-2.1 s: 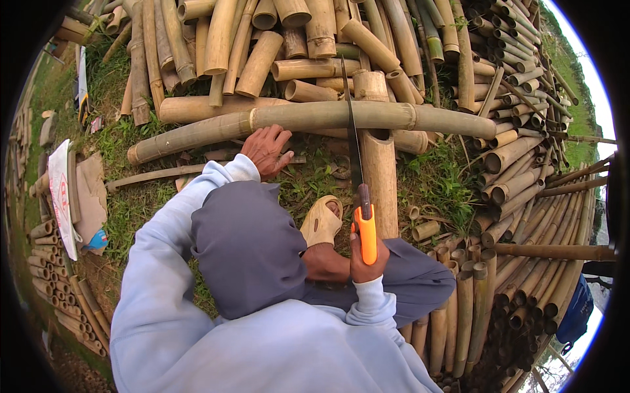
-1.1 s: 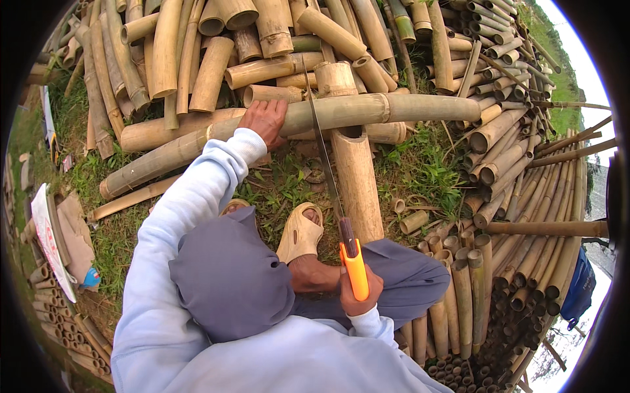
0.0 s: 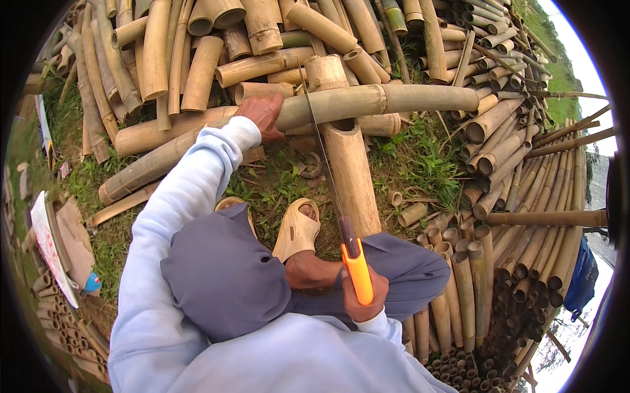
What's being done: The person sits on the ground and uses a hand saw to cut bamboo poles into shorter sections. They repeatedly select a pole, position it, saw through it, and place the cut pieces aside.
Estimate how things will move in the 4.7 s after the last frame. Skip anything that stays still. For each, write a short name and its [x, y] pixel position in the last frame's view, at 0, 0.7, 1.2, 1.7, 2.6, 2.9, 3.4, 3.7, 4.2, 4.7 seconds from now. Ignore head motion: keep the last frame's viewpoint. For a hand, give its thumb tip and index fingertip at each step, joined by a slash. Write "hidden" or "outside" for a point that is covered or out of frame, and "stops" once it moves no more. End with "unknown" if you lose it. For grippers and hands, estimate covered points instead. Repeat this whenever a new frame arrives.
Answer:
hand saw with orange handle: [338, 201] [320, 129] [321, 141] [321, 148] [318, 132] [329, 178] [331, 175] [334, 214] [332, 176] [388, 187]
right hand: [346, 270]/[348, 263] [324, 196]/[326, 200] [323, 215]/[328, 213] [324, 223]/[326, 213] [318, 202]/[319, 201] [338, 246]/[338, 238] [341, 241]/[341, 234] [339, 279]/[342, 268] [335, 261]/[340, 250] [374, 281]/[380, 274]

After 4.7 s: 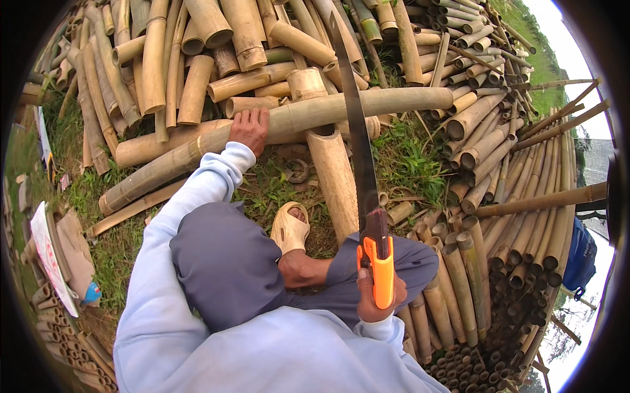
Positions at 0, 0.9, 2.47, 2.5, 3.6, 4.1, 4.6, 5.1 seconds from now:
hand saw with orange handle: [366, 182] [330, 165] [323, 181] [324, 183] [305, 118] stops
left hand: [259, 138]/[260, 112] [268, 143]/[271, 118] [269, 142]/[262, 121] [269, 143]/[261, 121] [273, 137]/[264, 116] stops
right hand: [360, 271]/[366, 263] [341, 246]/[345, 233] [329, 242]/[331, 229] [330, 247]/[333, 231] [308, 177]/[312, 179] [309, 183]/[313, 184] [309, 176]/[313, 172] [311, 177]/[312, 172]

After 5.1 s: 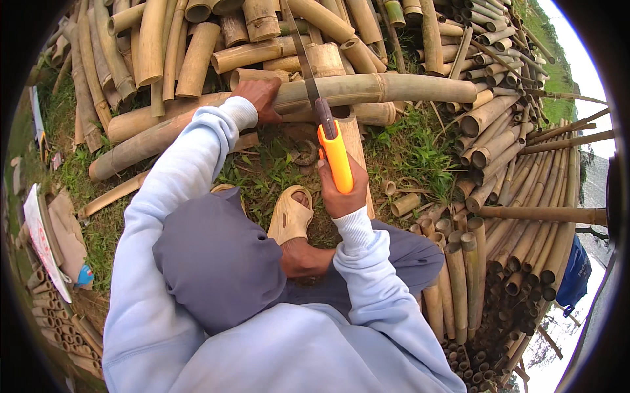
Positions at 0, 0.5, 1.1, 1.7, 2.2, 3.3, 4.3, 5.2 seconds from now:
hand saw with orange handle: [316, 96] [314, 111] [332, 189] [331, 163] [429, 161] [391, 154] stops
thick gray-green bamboo pole: [199, 120] [194, 122] [193, 124] [196, 132] [201, 125] [489, 243] [440, 294] [446, 302]
left hand: [277, 117]/[272, 91] [274, 114]/[267, 89] [271, 119]/[267, 92] [272, 110]/[263, 86] [274, 111]/[267, 76] [528, 162]/[580, 114] [319, 58]/[357, 13] [208, 256]/[213, 210]
right hand: [321, 165]/[322, 159] [320, 185]/[323, 180] [337, 252]/[340, 241] [344, 245]/[348, 232] [407, 174]/[412, 179] [498, 252]/[500, 248] [463, 321]/[445, 327] [419, 262]/[446, 254]

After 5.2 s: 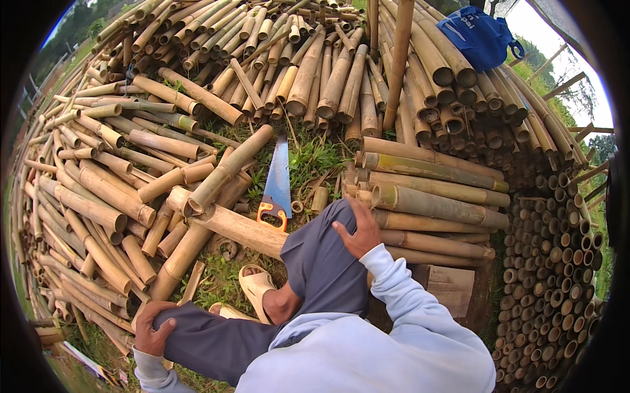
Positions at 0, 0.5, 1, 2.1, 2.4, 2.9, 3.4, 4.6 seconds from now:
long slender tan bamboo pole: [326, 74] [326, 74] [326, 74] [326, 74] [326, 74] [318, 88] [312, 89] [205, 110]
left hand: [176, 325]/[172, 308] [183, 327]/[190, 321] [243, 317]/[245, 320] [252, 313]/[252, 315] [252, 311]/[253, 313] [253, 314]/[253, 316] [251, 320]/[251, 321] [150, 199]/[142, 183]
right hand: [336, 225]/[347, 196] [323, 229]/[332, 205] [321, 124]/[331, 118] [368, 114]/[368, 110] [332, 101]/[349, 94] [326, 119]/[338, 135] [313, 132]/[328, 139] [215, 244]/[222, 219]

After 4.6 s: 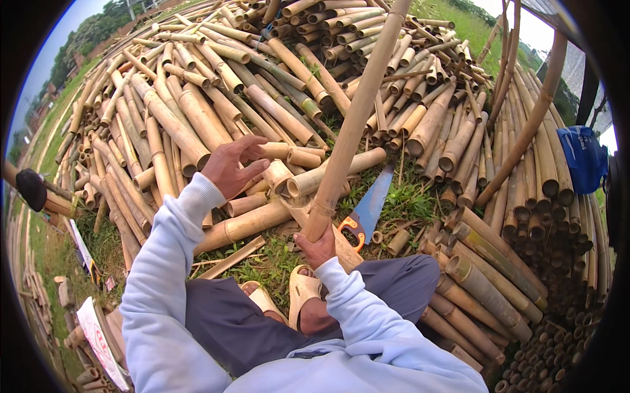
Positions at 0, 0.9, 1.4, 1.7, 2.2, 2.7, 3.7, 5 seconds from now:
narrow split bamboo measuring stick: [228, 261] [228, 261] [199, 287] [209, 298] [195, 309] [179, 296] [187, 281] [206, 264]
long slender tan bamboo pole: [359, 113] [202, 268] [231, 248] [227, 251] [204, 264] [200, 281] [207, 263] [280, 221]
left hand: [267, 163]/[263, 142] [254, 272]/[248, 260] [232, 279]/[217, 271] [229, 294]/[225, 280] [227, 300]/[225, 294] [196, 295]/[193, 287] [209, 280]/[198, 267] [231, 262]/[225, 244]
right hand: [296, 234]/[314, 215] [368, 214]/[356, 204] [370, 174]/[356, 162] [367, 188]/[348, 165] [337, 207]/[328, 182] [260, 272]/[239, 257] [246, 250]/[234, 242] [346, 243]/[349, 242]

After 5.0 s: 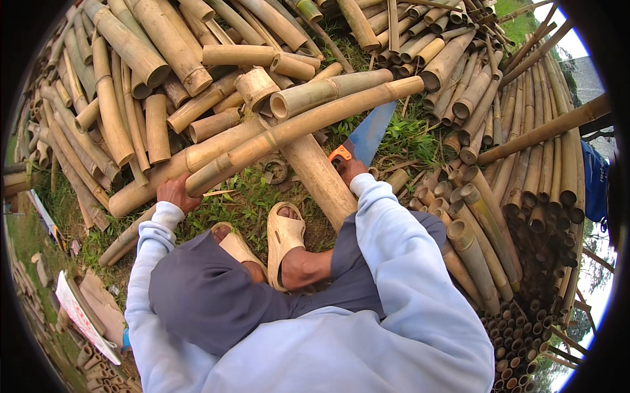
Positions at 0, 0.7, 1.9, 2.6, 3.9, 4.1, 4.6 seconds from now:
hand saw with orange handle: [366, 140] [408, 122] [274, 165] [287, 199] [275, 174] [284, 180] [270, 149]
narrow split bamboo measuring stick: [169, 204] [171, 198] [187, 186] [184, 188] [183, 193] [185, 189] [185, 187]
long slender tan bamboo pole: [261, 145] [267, 136] [244, 143] stops
left hand: [199, 198]/[190, 175] [203, 191]/[196, 169] [226, 173]/[216, 154] [226, 174]/[213, 157] [227, 176]/[215, 160] [228, 174]/[215, 159] [229, 170]/[216, 155]
right hand: [336, 174]/[339, 172] [395, 152]/[407, 141] [310, 236]/[315, 228] [318, 265]/[315, 252] [308, 243]/[308, 235] [317, 246]/[315, 237] [301, 211]/[305, 212]

